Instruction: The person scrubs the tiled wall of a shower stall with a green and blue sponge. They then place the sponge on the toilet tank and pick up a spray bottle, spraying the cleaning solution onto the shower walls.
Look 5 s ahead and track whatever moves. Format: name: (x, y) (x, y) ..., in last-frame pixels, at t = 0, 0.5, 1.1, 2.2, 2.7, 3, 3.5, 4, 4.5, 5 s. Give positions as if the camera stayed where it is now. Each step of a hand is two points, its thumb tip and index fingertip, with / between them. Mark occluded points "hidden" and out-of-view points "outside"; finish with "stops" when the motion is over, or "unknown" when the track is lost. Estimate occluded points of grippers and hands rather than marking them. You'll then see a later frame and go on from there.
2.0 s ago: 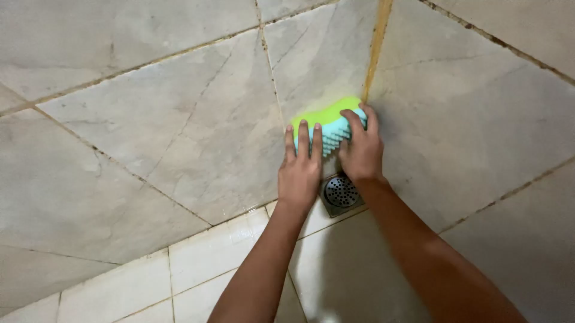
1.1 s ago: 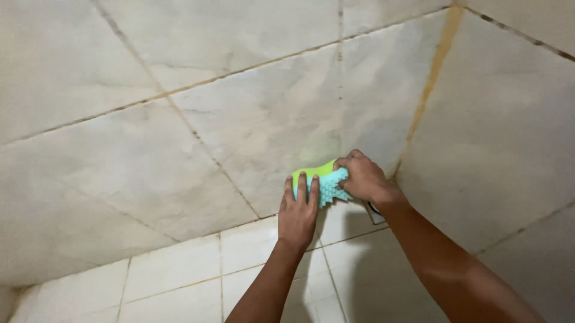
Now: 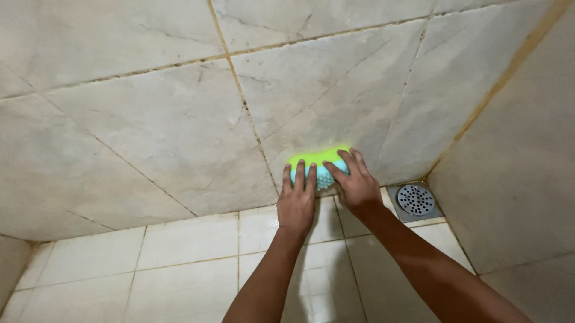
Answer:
green and blue sponge: (320, 167) (316, 168) (317, 172) (308, 165) (301, 164) (302, 160) (303, 159) (302, 159) (305, 164) (312, 163)
left hand: (308, 191)/(312, 164) (304, 189)/(307, 165) (301, 196)/(311, 172) (292, 188)/(298, 161) (287, 185)/(289, 159) (288, 182)/(290, 155) (289, 182)/(293, 155) (291, 182)/(293, 155) (292, 187)/(298, 159) (295, 187)/(303, 159)
right hand: (338, 184)/(325, 163) (335, 176)/(323, 163) (337, 185)/(325, 170) (327, 174)/(319, 157) (316, 180)/(305, 158) (316, 177)/(307, 154) (318, 173)/(307, 153) (319, 173)/(308, 156) (323, 173)/(311, 158) (329, 173)/(320, 158)

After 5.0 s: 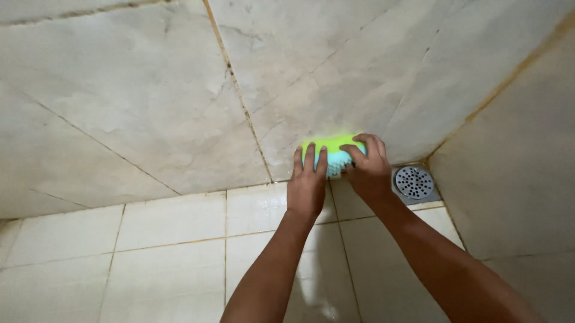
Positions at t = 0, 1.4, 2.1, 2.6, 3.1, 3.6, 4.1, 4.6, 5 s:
green and blue sponge: (332, 153) (336, 146) (332, 150) (329, 153) (333, 149) (333, 130) (329, 114) (333, 134) (331, 140)
left hand: (312, 178)/(323, 148) (312, 171)/(321, 140) (311, 176)/(322, 144) (308, 180)/(320, 148) (305, 176)/(322, 143) (305, 162)/(316, 122) (307, 153)/(311, 110) (309, 164)/(317, 130) (307, 170)/(316, 139)
right hand: (351, 165)/(343, 148) (349, 167)/(343, 140) (348, 168)/(342, 144) (354, 165)/(341, 149) (349, 168)/(343, 144) (358, 149)/(344, 115) (361, 131)/(347, 96) (354, 157)/(348, 126) (351, 163)/(344, 134)

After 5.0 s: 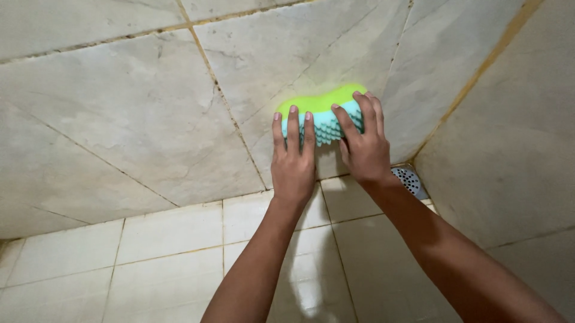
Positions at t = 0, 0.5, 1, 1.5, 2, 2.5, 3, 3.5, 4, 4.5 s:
green and blue sponge: (323, 115) (328, 129) (323, 140) (325, 144) (323, 134) (326, 129) (324, 141) (326, 147) (327, 149) (328, 152)
left hand: (301, 146)/(309, 113) (304, 157)/(314, 128) (303, 163)/(313, 137) (302, 171)/(313, 145) (298, 163)/(310, 133) (300, 169)/(313, 124) (298, 175)/(313, 136) (297, 177)/(315, 145) (304, 178)/(318, 149) (301, 181)/(318, 151)
right hand: (343, 138)/(334, 108) (346, 150)/(337, 123) (340, 157)/(335, 133) (340, 158)/(334, 136) (340, 152)/(334, 127) (350, 150)/(340, 116) (345, 160)/(336, 130) (346, 165)/(338, 139) (344, 165)/(340, 143) (344, 166)/(343, 144)

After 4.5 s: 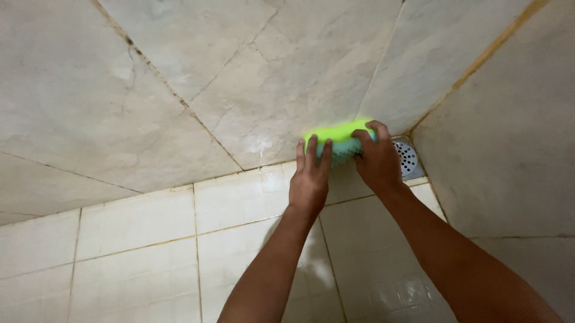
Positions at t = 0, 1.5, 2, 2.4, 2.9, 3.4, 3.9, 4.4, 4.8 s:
green and blue sponge: (340, 142) (349, 144) (349, 147) (339, 148) (337, 148) (332, 143) (331, 161) (339, 141) (340, 132)
left hand: (309, 174)/(329, 141) (313, 176)/(335, 135) (322, 177)/(336, 141) (316, 179)/(327, 146) (307, 181)/(322, 146) (305, 177)/(319, 141) (311, 187)/(312, 149) (313, 171)/(316, 138) (318, 160)/(320, 127)
right hand: (356, 158)/(356, 134) (371, 165)/(362, 131) (370, 162)/(363, 135) (358, 162)/(351, 139) (358, 160)/(350, 141) (351, 157)/(346, 134) (357, 183)/(336, 139) (362, 160)/(354, 130) (362, 153)/(359, 123)

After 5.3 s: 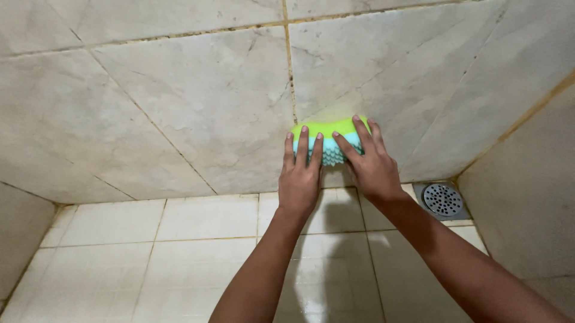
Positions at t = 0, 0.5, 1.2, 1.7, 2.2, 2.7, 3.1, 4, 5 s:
green and blue sponge: (330, 141) (331, 149) (329, 148) (327, 130) (330, 140) (345, 149) (356, 167) (370, 178) (360, 164)
left hand: (316, 165)/(320, 135) (308, 173)/(323, 142) (308, 171)/(323, 140) (305, 159)/(319, 124) (312, 163)/(316, 134) (326, 173)/(332, 142) (333, 193)/(349, 158) (336, 205)/(364, 170) (334, 189)/(353, 158)
right hand: (354, 161)/(333, 135) (345, 165)/(335, 143) (348, 166)/(337, 139) (351, 153)/(344, 121) (339, 157)/(340, 131) (356, 167)/(356, 141) (370, 185)/(373, 160) (386, 191)/(388, 169) (381, 189)/(363, 159)

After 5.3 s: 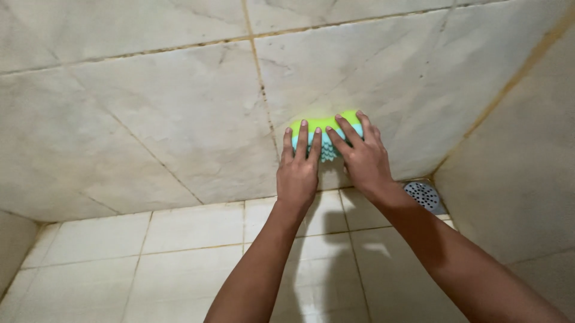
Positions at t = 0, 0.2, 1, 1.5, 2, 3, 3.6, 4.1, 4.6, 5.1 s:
green and blue sponge: (327, 135) (327, 138) (323, 137) (326, 135) (314, 123) (297, 152) (302, 182) (323, 200) (327, 158) (325, 123)
left hand: (305, 162)/(318, 129) (307, 161)/(319, 130) (299, 161)/(316, 128) (302, 156)/(316, 127) (292, 145)/(303, 115) (283, 174)/(286, 143) (294, 210)/(288, 168) (313, 229)/(308, 179) (309, 194)/(306, 130) (307, 165)/(290, 83)
right hand: (349, 154)/(328, 129) (349, 152)/(328, 130) (337, 147)/(332, 127) (342, 146)/(336, 128) (332, 129)/(328, 114) (312, 174)/(301, 142) (323, 202)/(306, 164) (346, 223)/(330, 179) (353, 185)/(332, 137) (365, 162)/(330, 82)

